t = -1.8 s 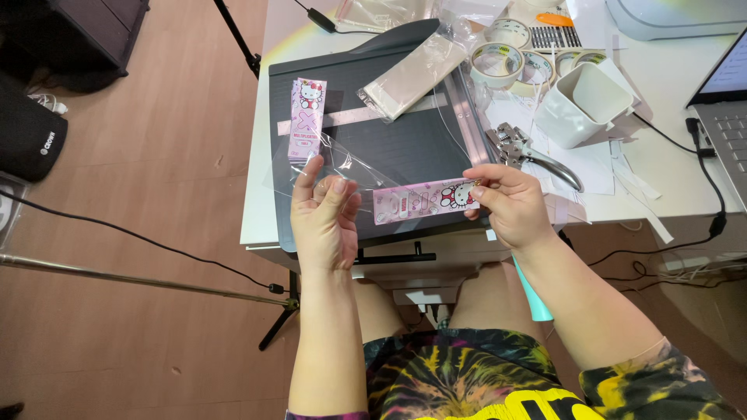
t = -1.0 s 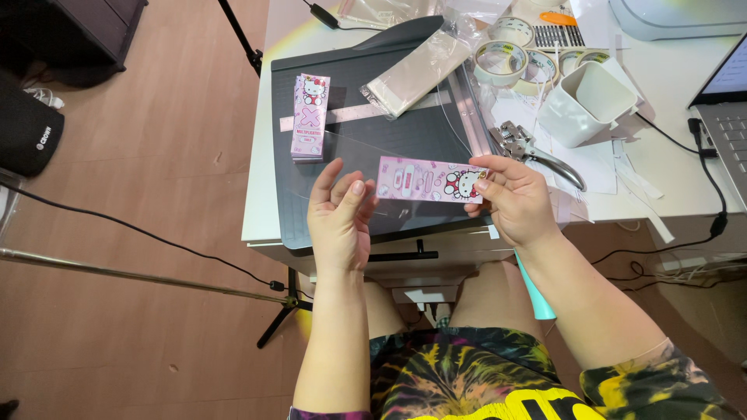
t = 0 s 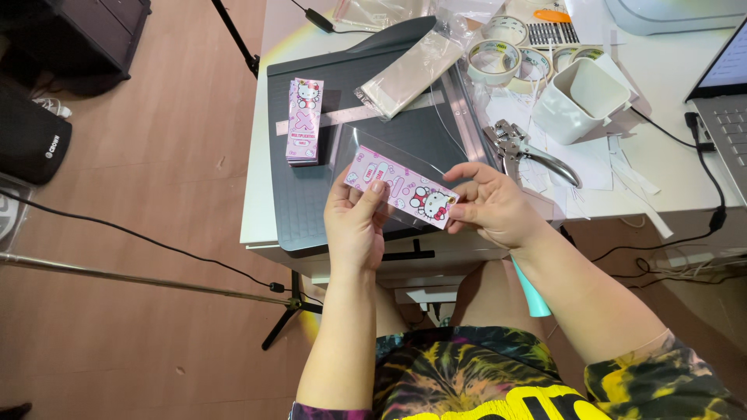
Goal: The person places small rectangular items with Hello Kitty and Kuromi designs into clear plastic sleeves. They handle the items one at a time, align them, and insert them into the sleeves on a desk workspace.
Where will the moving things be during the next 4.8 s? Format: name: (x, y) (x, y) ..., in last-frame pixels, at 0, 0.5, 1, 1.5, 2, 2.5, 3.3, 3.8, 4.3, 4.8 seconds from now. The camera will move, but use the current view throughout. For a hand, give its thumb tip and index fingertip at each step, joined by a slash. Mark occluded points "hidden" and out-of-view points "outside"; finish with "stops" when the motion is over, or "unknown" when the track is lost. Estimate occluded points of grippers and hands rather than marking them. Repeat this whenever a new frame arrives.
pink Hello Kitty division card: (402, 188) (398, 177) (398, 180) (397, 180) (392, 176) (393, 178) (392, 173) (405, 177) (395, 171) (397, 175)
left hand: (377, 182)/(360, 167) (398, 181)/(386, 170) (399, 185)/(386, 179) (397, 181)/(384, 175) (392, 179)/(379, 174) (397, 181)/(382, 177) (394, 179)/(379, 172) (401, 184)/(385, 177) (396, 176)/(383, 170) (403, 180)/(384, 173)
right hand: (449, 212)/(446, 176) (444, 212)/(447, 174) (454, 189)/(454, 187) (449, 206)/(451, 186) (458, 198)/(463, 149) (451, 200)/(459, 158) (446, 187)/(446, 186) (458, 195)/(459, 195) (444, 189)/(442, 184) (443, 192)/(443, 194)

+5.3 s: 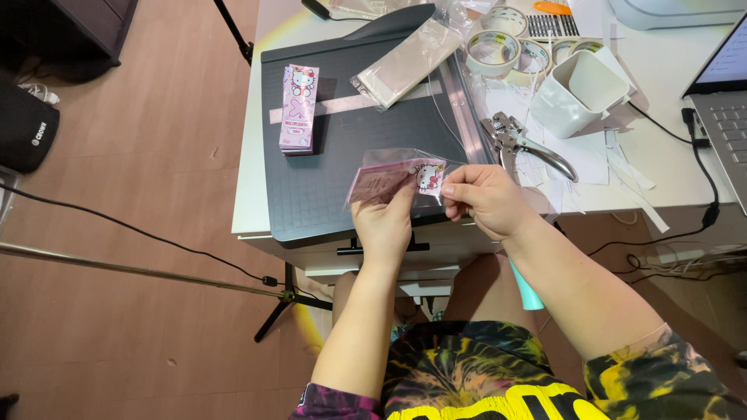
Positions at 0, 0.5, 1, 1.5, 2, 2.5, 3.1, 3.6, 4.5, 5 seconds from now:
pink Hello Kitty division card: (394, 180) (392, 175) (377, 165) (381, 168) (379, 172) (388, 166) (390, 175) (386, 180) (378, 188) (362, 191)
clear plastic sleeve: (399, 177) (402, 177) (386, 163) (390, 164) (390, 165) (398, 158) (401, 166) (398, 168) (391, 174) (375, 179)
left hand: (419, 178)/(408, 170) (406, 172)/(391, 171) (395, 168)/(384, 165) (396, 169)/(383, 163) (401, 172)/(387, 163) (389, 172)/(382, 166) (373, 174)/(379, 172) (376, 176)/(388, 162) (386, 183)/(384, 169) (368, 185)/(364, 168)
right hand: (443, 187)/(443, 189) (446, 191)/(447, 193) (443, 195)/(439, 190) (438, 188)/(439, 184) (423, 196)/(424, 174) (433, 189)/(437, 155) (446, 182)/(443, 167) (443, 184)/(436, 174) (425, 213)/(410, 189) (416, 223)/(404, 202)

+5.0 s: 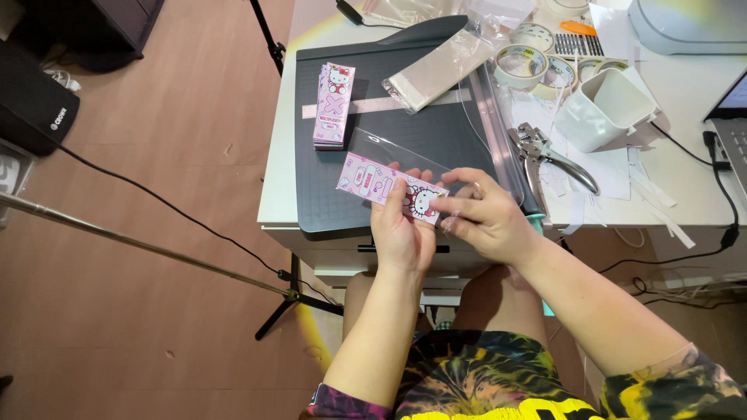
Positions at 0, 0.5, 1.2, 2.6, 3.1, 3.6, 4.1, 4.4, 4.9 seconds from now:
pink Hello Kitty division card: (392, 188) (379, 194) (389, 196) (377, 193) (381, 192) (320, 203) (302, 213) (299, 209) (319, 201)
clear plastic sleeve: (405, 177) (392, 184) (401, 185) (392, 185) (394, 185) (331, 193) (315, 201) (313, 197) (331, 191)
pink Hello Kitty multiplication card: (334, 104) (334, 104) (334, 104) (334, 104) (334, 104) (334, 104) (336, 101) (345, 101) (373, 108)
left hand: (398, 183)/(393, 166) (383, 189)/(375, 173) (396, 191)/(389, 175) (382, 188)/(372, 172) (369, 193)/(376, 173) (305, 207)/(313, 184) (299, 212)/(298, 192) (293, 207)/(297, 188) (313, 200)/(315, 181)
right hand: (445, 221)/(435, 201) (443, 218)/(436, 213) (459, 198)/(456, 201) (447, 210)/(444, 208) (447, 215)/(445, 214) (441, 190)/(435, 180) (341, 91)/(351, 43) (343, 100)/(357, 55) (392, 100)/(395, 68)

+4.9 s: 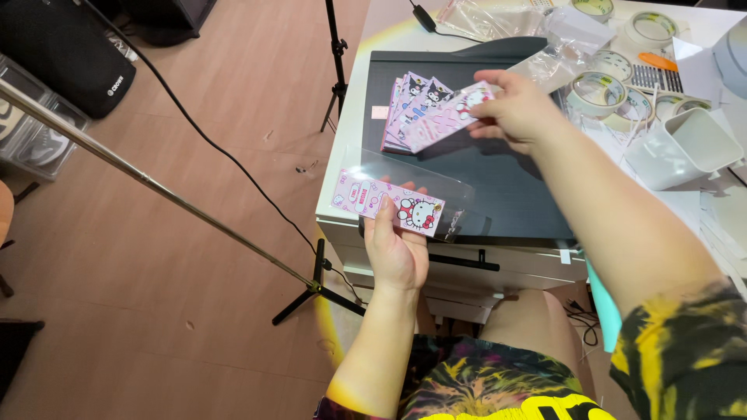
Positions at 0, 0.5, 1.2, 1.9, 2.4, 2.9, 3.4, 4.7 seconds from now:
pink Hello Kitty division card: (389, 203) (424, 204) (435, 210) (452, 220) (460, 224) (467, 227) (477, 231) (469, 237)
clear plastic sleeve: (403, 195) (440, 197) (455, 205) (479, 206) (483, 206) (489, 208) (497, 214) (485, 221)
pink Hello Kitty multiplication card: (449, 117) (558, 216) (549, 217) (504, 205) (495, 211) (499, 214) (513, 208) (498, 212)
left hand: (385, 201)/(386, 182) (426, 202)/(422, 181) (445, 210)/(437, 187) (475, 216)/(467, 192) (485, 216)/(479, 199) (489, 221)/(483, 205) (497, 224)/(498, 209) (500, 229)/(492, 215)
right hand: (472, 111)/(477, 80) (589, 204)/(578, 182) (584, 217)/(584, 192) (558, 224)/(551, 210) (543, 245)/(545, 233) (543, 242)/(545, 242) (548, 235)/(550, 237) (546, 233)/(537, 225)

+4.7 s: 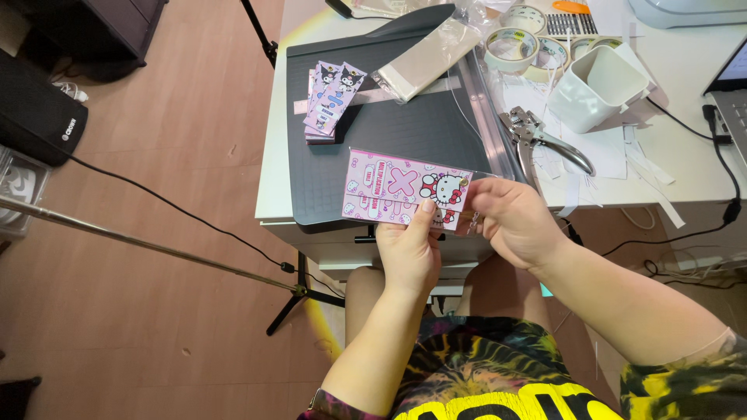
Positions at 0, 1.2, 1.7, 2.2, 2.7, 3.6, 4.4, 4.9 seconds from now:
pink Hello Kitty division card: (398, 211) (414, 174) (406, 176) (409, 175) (407, 174) stops
clear plastic sleeve: (411, 192) (426, 171) (418, 173) stops
pink Hello Kitty multiplication card: (409, 181) (432, 166) (423, 167) stops
left hand: (428, 198)/(419, 186) (417, 223)/(423, 200) (430, 212)/(426, 215) (430, 212)/(425, 216) (434, 206)/(433, 205) (425, 211)/(419, 211) (408, 218)/(427, 198) (421, 213)/(432, 197)
right hand: (467, 194)/(458, 187) (446, 206)/(447, 201) (451, 209)/(448, 200) (452, 201)/(455, 200) (451, 201)/(456, 201) (443, 196)/(456, 199) (443, 194)/(456, 174) (446, 191)/(454, 176)

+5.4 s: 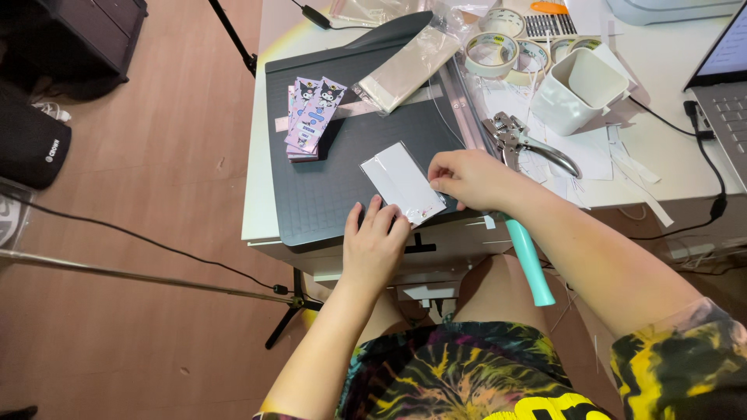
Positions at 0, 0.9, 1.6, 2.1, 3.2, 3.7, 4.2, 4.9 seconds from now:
pink Hello Kitty division card: (391, 190) (472, 248) (458, 243) (470, 251) (468, 238) (461, 230) (467, 219) (439, 222)
clear plastic sleeve: (403, 186) (449, 251) (435, 246) (445, 253) (445, 242) (441, 238) (445, 222) (416, 228)
pink Hello Kitty multiplication card: (410, 181) (438, 253) (424, 246) (435, 254) (436, 246) (430, 246) (433, 223) (407, 233)
left hand: (408, 220)/(400, 221) (416, 210)/(421, 216) (442, 232)/(420, 225) (435, 231)/(426, 234) (431, 220)/(430, 227) (422, 225)/(407, 199) (435, 245)/(432, 236) (408, 245)/(406, 224)
right hand: (436, 186)/(435, 185) (452, 203)/(451, 216) (434, 239)/(431, 228) (472, 247)/(443, 232) (466, 231)/(450, 222) (457, 243)/(443, 227) (460, 258)/(451, 219) (464, 253)/(458, 234)

